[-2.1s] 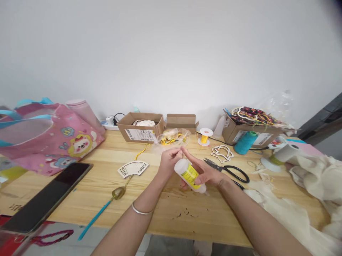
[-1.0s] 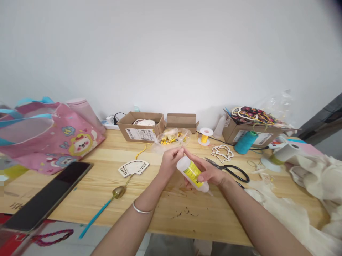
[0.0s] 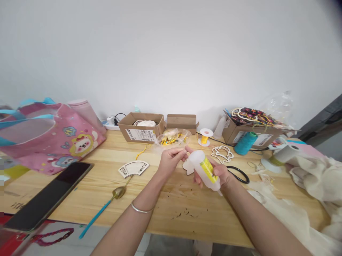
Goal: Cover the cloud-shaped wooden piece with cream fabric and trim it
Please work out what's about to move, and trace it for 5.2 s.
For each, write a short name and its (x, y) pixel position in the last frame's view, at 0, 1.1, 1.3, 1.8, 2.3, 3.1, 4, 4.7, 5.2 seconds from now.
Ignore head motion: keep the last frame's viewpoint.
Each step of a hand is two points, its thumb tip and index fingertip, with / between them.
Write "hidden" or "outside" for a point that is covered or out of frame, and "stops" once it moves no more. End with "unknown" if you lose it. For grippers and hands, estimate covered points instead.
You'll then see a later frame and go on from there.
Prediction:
glue bottle with yellow label: (206, 171) (209, 172) (210, 168) (197, 175) (196, 175) (195, 175) (197, 173) (213, 141) (215, 141)
left hand: (185, 150)/(187, 156) (180, 154)/(179, 161) (190, 157)/(190, 162) (187, 154)/(187, 161) (187, 153)/(185, 163) (189, 153)/(188, 161) (191, 155)/(192, 159) (185, 149)/(186, 154) (185, 158)/(179, 162)
right hand: (215, 173)/(185, 151) (216, 179)/(186, 153) (219, 172)/(188, 150) (204, 183)/(183, 150) (201, 184)/(184, 149) (201, 183)/(185, 147) (204, 180)/(185, 148) (211, 142)/(211, 133) (213, 142)/(211, 133)

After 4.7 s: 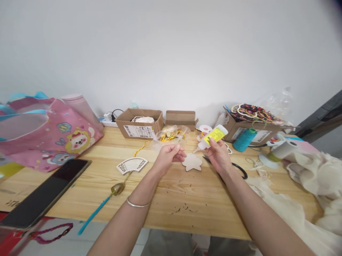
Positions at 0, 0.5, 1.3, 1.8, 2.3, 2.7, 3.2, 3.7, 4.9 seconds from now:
glue bottle with yellow label: (212, 137) (213, 138) (213, 136) (205, 134) (208, 130) (210, 131) (212, 131) (212, 131) (206, 133)
left hand: (184, 146)/(185, 151) (183, 154)/(178, 158) (192, 172)/(193, 145) (189, 168)/(185, 150) (180, 154)/(183, 152) (183, 151)/(184, 147) (185, 153)/(184, 150) (183, 152)/(183, 149) (181, 147)/(180, 153)
right hand: (210, 138)/(210, 129) (212, 138)/(210, 129) (206, 140)/(209, 132) (197, 137)/(202, 132) (200, 132)/(205, 128) (202, 134)/(207, 129) (204, 133)/(209, 129) (204, 133)/(209, 129) (198, 137)/(201, 133)

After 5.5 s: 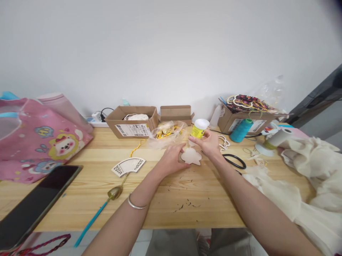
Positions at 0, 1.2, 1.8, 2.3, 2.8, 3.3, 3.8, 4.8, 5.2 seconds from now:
glue bottle with yellow label: (198, 132) (207, 126) (205, 127) (204, 127) (206, 127) (209, 125) (202, 129) (189, 135) (189, 135)
left hand: (189, 165)/(188, 146) (179, 147)/(178, 150) (180, 147)/(181, 148) (180, 147)/(180, 148) (180, 147)/(180, 147) (179, 144)/(177, 151) (181, 144)/(179, 145) (192, 148)/(192, 138) (192, 148)/(192, 139)
right hand: (189, 137)/(193, 135) (198, 131)/(201, 126) (198, 130)/(200, 127) (197, 131)/(199, 127) (199, 129)/(200, 126) (204, 126)/(201, 124) (194, 133)/(197, 128) (185, 141)/(189, 134) (184, 143)/(188, 135)

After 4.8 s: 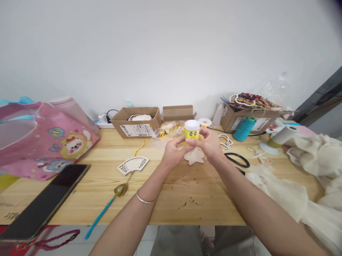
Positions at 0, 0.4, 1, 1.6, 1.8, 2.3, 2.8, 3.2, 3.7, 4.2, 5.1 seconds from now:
glue bottle with yellow label: (191, 134) (191, 134) (208, 125) (208, 128) (206, 127) (206, 128) (211, 126) (212, 126) (217, 129) (223, 131) (224, 131)
left hand: (194, 146)/(194, 137) (194, 147)/(194, 138) (187, 142)/(189, 142) (193, 168)/(189, 149) (194, 166)/(189, 151) stops
right hand: (187, 140)/(191, 133) (186, 141)/(190, 134) (202, 125)/(202, 122) (206, 124)/(203, 125) (198, 130)/(202, 125) (198, 131)/(202, 126) (204, 127)/(206, 124) (207, 125)/(209, 124) (220, 117)/(216, 123) (227, 115)/(223, 123) (228, 117)/(226, 124)

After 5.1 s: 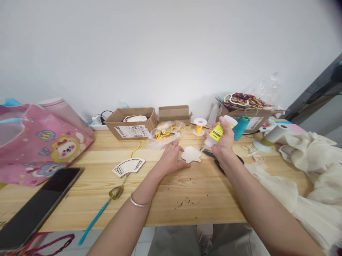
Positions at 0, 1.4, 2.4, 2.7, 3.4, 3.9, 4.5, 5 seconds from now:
glue bottle with yellow label: (219, 131) (218, 132) (211, 134) (213, 133) (207, 125) (201, 129) stops
right hand: (221, 117)/(220, 124) (222, 119)/(221, 125) (217, 121)/(213, 128) (220, 120)/(213, 128) (201, 125)/(203, 124) (192, 131)/(198, 128) stops

